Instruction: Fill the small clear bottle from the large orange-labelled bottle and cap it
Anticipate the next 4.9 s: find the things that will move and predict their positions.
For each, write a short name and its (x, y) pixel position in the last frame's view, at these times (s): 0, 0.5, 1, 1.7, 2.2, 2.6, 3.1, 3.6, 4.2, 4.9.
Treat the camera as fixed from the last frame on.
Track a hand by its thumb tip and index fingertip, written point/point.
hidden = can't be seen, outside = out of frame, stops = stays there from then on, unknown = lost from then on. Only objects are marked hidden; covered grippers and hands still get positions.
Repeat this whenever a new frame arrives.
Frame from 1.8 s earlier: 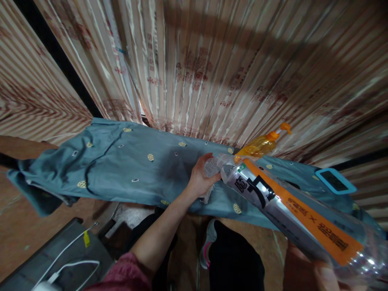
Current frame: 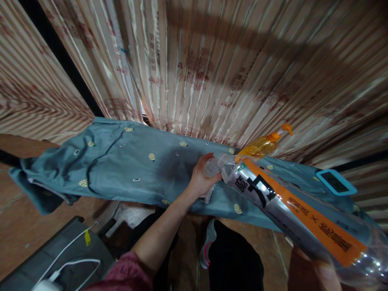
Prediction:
large orange-labelled plastic bottle: (297, 214) (297, 213) (297, 212) (297, 209) (298, 208) (297, 205) (297, 204) (297, 206) stops

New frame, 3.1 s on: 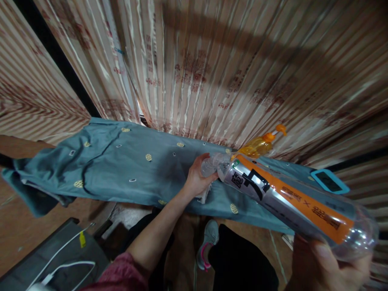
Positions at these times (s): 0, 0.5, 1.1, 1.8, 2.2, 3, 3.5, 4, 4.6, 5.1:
right hand: (297, 229)/(347, 209) (298, 234)/(352, 216) (297, 233)/(356, 218) (297, 234)/(359, 220) (298, 233)/(363, 221) (299, 236)/(362, 223) (292, 237)/(364, 224) (295, 234)/(364, 220) stops

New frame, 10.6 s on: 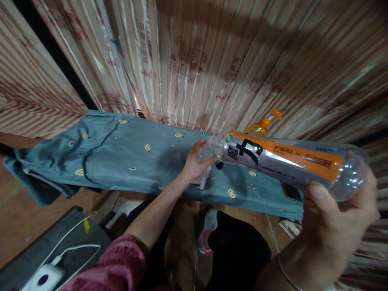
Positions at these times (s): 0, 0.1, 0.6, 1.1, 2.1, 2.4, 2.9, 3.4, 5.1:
large orange-labelled plastic bottle: (287, 160) (288, 158) (286, 150) (284, 148) (291, 151) (291, 151) (290, 151) (291, 151) hidden
right hand: (298, 188)/(350, 158) (300, 186)/(352, 155) (302, 175)/(345, 143) (302, 169)/(338, 138) (302, 175)/(351, 141) (304, 176)/(345, 141) (304, 178)/(349, 141) (303, 180)/(352, 141) unknown

